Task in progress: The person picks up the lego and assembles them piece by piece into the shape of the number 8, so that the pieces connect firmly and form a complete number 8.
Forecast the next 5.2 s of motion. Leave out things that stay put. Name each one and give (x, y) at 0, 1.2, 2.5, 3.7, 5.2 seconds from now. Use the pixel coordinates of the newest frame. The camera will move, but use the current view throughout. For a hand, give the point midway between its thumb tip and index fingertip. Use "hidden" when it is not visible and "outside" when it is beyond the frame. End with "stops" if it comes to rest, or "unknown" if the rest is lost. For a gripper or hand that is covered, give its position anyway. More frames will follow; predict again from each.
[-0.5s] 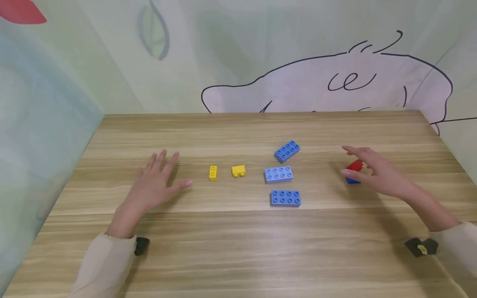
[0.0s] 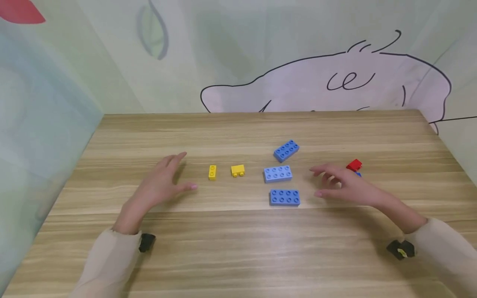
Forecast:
small yellow brick: (212, 172) (212, 172) (213, 172) (243, 182) (278, 193)
left hand: (183, 168) (202, 167) (204, 172) (234, 184) (269, 194)
right hand: (303, 182) (284, 196) stops

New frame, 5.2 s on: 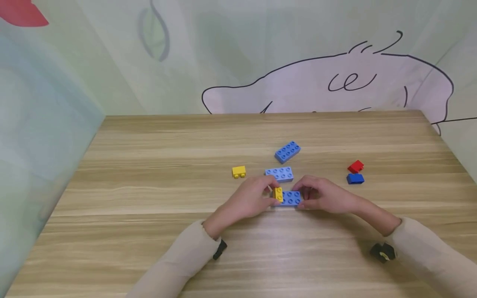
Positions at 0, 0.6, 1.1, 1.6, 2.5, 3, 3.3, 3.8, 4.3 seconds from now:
small dark blue brick: (356, 178) (356, 178) (356, 178) (356, 178) (356, 178) (356, 178) (348, 182) (346, 181) (344, 181)

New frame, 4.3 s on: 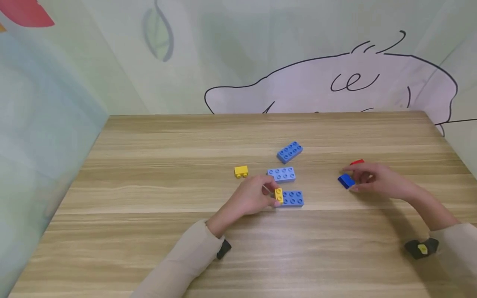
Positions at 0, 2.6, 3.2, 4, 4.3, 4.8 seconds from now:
small dark blue brick: (347, 180) (301, 195) stops
right hand: (336, 181) (287, 197) (286, 197) (286, 197) (285, 197) (284, 177)

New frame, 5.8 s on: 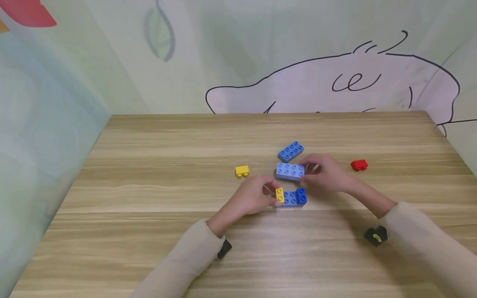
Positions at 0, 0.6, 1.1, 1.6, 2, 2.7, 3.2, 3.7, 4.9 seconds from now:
long light blue brick: (290, 171) (301, 185) (293, 192) stops
right hand: (289, 173) (301, 185) (293, 192) (293, 192) (293, 193) (292, 193) (293, 193) (293, 192) (353, 162)

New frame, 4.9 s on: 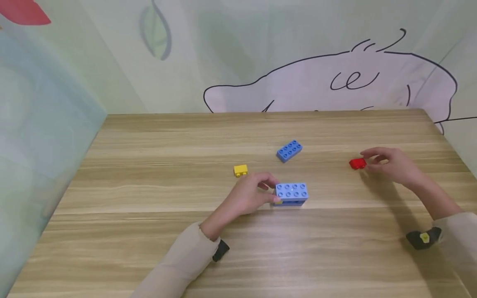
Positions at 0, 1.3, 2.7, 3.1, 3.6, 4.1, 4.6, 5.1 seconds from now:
small red brick: (358, 164) (347, 169) (315, 177) (306, 184) (305, 186) stops
right hand: (352, 160) (337, 168) (307, 178) (296, 185) (295, 188) stops

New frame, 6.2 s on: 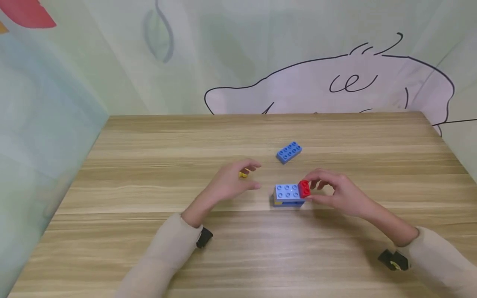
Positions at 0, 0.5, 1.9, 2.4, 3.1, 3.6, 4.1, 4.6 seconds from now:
small yellow brick: (243, 175) (243, 175) (245, 174) (253, 171) (281, 186) stops
left hand: (252, 175) (230, 170) (239, 175) (246, 172) (273, 185) stops

